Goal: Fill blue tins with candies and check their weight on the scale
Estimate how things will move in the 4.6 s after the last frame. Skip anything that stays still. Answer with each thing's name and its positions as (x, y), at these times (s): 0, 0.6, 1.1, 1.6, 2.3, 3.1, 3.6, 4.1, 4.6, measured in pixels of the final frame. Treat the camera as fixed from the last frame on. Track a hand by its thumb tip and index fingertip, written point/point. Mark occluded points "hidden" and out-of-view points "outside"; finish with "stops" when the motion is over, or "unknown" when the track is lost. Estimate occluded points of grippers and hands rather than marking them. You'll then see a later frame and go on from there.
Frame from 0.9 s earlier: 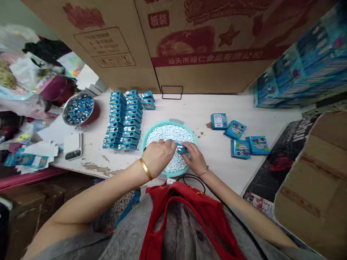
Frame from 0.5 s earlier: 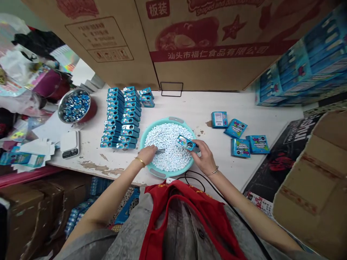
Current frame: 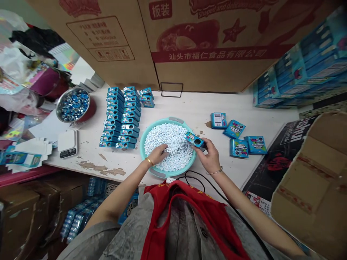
metal scoop: (170, 150) (168, 150) (165, 150) (166, 153) (164, 154) (121, 148) (156, 153) (169, 148) (170, 147)
blue candy tin: (195, 141) (183, 148) (190, 142) (185, 146) (170, 158) (125, 150) stops
blue candy tin: (219, 120) (219, 120) (219, 120) (219, 120) (219, 120) (215, 117) (212, 126) (206, 147) (186, 144)
left hand: (168, 153)/(169, 149) (168, 150)/(179, 141) (162, 154)/(164, 152) (160, 158)/(163, 153) (158, 167)/(159, 154) (118, 153)/(118, 148) (152, 156)/(153, 155) (170, 153)/(172, 149) (164, 153)/(165, 148)
right hand: (196, 148)/(199, 140) (184, 154)/(182, 145) (192, 150)/(194, 141) (189, 153)/(189, 144) (175, 163)/(173, 153) (207, 115)/(221, 109) (204, 131)/(220, 116) (209, 144)/(206, 140) (190, 151)/(187, 141)

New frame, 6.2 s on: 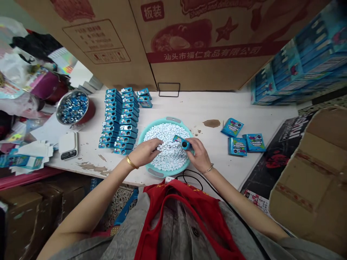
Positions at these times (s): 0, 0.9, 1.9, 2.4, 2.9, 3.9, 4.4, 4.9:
metal scoop: (167, 145) (163, 149) (161, 148) (160, 148) (168, 150) (159, 150) (165, 150) (172, 140)
blue candy tin: (183, 143) (188, 141) (178, 147) (188, 142) (191, 141) (184, 145) (183, 144) (180, 145)
left hand: (159, 151)/(163, 146) (160, 154)/(162, 153) (165, 149)/(173, 142) (155, 151)/(158, 149) (164, 153)/(167, 148) (154, 154)/(159, 151) (159, 156)/(162, 151) (165, 149)/(170, 134)
right hand: (189, 150)/(185, 140) (192, 148)/(190, 139) (183, 153)/(177, 144) (192, 149)/(190, 139) (193, 147)/(193, 138) (186, 150)/(186, 141) (187, 150)/(186, 141) (182, 150)/(179, 140)

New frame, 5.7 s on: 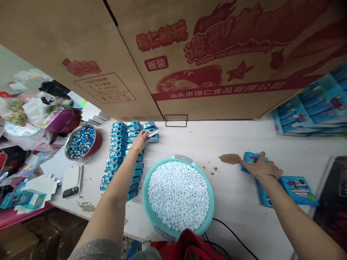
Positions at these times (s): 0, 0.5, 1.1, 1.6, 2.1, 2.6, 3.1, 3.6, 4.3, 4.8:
metal scoop: (152, 134) (161, 183) (169, 192) (178, 202) (176, 198) (175, 196) (182, 201) (179, 196) (176, 191) (186, 210)
blue candy tin: (252, 160) (233, 179) (187, 200) (206, 204) (198, 210) (206, 200) (211, 203) (194, 205) (214, 200) (203, 203)
left hand: (149, 139)/(149, 133) (154, 190)/(158, 185) (178, 192)/(181, 187) (171, 212)/(174, 202) (178, 220)/(187, 211) (171, 202)/(175, 200) (176, 210)/(177, 201) (181, 225)/(181, 220) (177, 196)/(182, 189) (177, 217)/(180, 209)
right hand: (237, 159)/(260, 153) (241, 174)/(223, 173) (184, 199)/(188, 186) (208, 209)/(207, 196) (201, 212)/(193, 201) (209, 208)/(208, 197) (213, 208)/(214, 197) (202, 211)/(195, 200) (215, 207)/(217, 196) (212, 212)/(206, 201)

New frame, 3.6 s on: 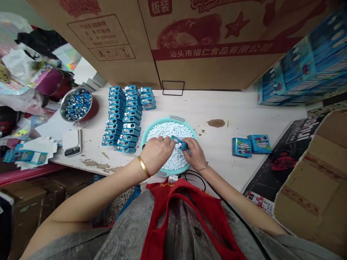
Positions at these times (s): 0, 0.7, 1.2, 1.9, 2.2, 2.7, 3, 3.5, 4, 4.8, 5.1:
metal scoop: (169, 146) (167, 146) (174, 145) (160, 148) (163, 147) (169, 146) (173, 144) (181, 139) (176, 131) (175, 98) (179, 93)
blue candy tin: (179, 144) (196, 139) (186, 143) (191, 140) (199, 138) (188, 141) (180, 144) (180, 146) (176, 135) (149, 110) (149, 110)
blue candy tin: (242, 147) (242, 147) (242, 147) (242, 147) (242, 147) (242, 147) (242, 147) (242, 147) (242, 147) (216, 133) (215, 128)
left hand: (169, 147)/(169, 148) (167, 149)/(171, 144) (167, 150)/(169, 146) (154, 149)/(157, 149) (175, 152)/(180, 146) (164, 150)/(167, 145) (165, 147)/(169, 144) (173, 148)/(173, 136) (172, 137)/(173, 131) (168, 101)/(169, 98) (172, 94)/(174, 94)
right hand: (186, 150)/(181, 141) (195, 145)/(198, 136) (192, 150)/(189, 141) (195, 148)/(194, 139) (199, 144)/(202, 136) (193, 148)/(192, 139) (187, 151)/(182, 142) (185, 149)/(184, 139) (218, 133)/(226, 125) (211, 133)/(223, 127) (216, 125)/(213, 124)

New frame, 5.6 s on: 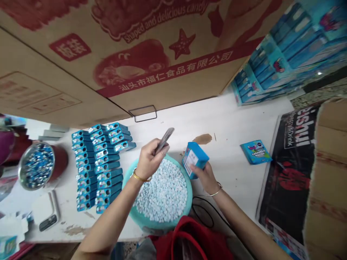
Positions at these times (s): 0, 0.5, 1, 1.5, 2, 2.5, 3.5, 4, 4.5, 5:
metal scoop: (164, 140) (195, 235) (171, 238) (147, 218) (151, 220) (157, 224) (158, 215) (158, 211) (159, 211) (161, 212)
blue candy tin: (195, 160) (191, 224) (177, 249) (191, 195) (192, 197) (190, 213) (187, 191) (186, 199) (178, 210) (187, 195)
left hand: (167, 148)/(166, 150) (198, 250)/(197, 242) outside/(171, 241) (142, 225)/(144, 224) (167, 199)/(167, 192) (152, 235)/(154, 224) (156, 193)/(161, 186) (150, 222)/(153, 211) (157, 252)/(161, 242) (159, 198)/(163, 192)
right hand: (189, 165)/(190, 151) (202, 197)/(191, 205) (187, 245)/(182, 211) (196, 199)/(191, 189) (196, 201)/(193, 189) (196, 219)/(196, 208) (189, 200)/(194, 189) (193, 206)/(190, 194) (186, 212)/(179, 203) (194, 203)/(193, 191)

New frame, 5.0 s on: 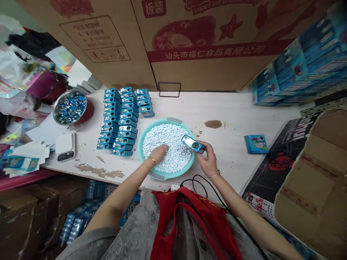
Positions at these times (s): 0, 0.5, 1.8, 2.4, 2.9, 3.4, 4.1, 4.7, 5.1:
metal scoop: (170, 149) (171, 149) (174, 151) (176, 148) (177, 146) (147, 106) (153, 149) (167, 151) (171, 150)
blue candy tin: (193, 144) (194, 145) (199, 144) (183, 152) (174, 153) (147, 112) (146, 119) stops
blue candy tin: (256, 144) (256, 144) (256, 144) (256, 144) (256, 144) (256, 134) (228, 143) (203, 150) (186, 148)
left hand: (164, 153)/(168, 150) (164, 155)/(167, 148) (167, 156)/(170, 151) (167, 157)/(177, 148) (170, 158)/(173, 142) (147, 112)/(145, 108) (149, 151)/(150, 149) (168, 155)/(169, 150) (162, 156)/(164, 152)
right hand: (196, 152)/(198, 143) (198, 153)/(199, 144) (200, 152)/(203, 144) (188, 158)/(185, 149) (180, 157)/(179, 148) (244, 125)/(264, 123) (226, 141)/(226, 135) (204, 150)/(206, 142) (190, 154)/(188, 146)

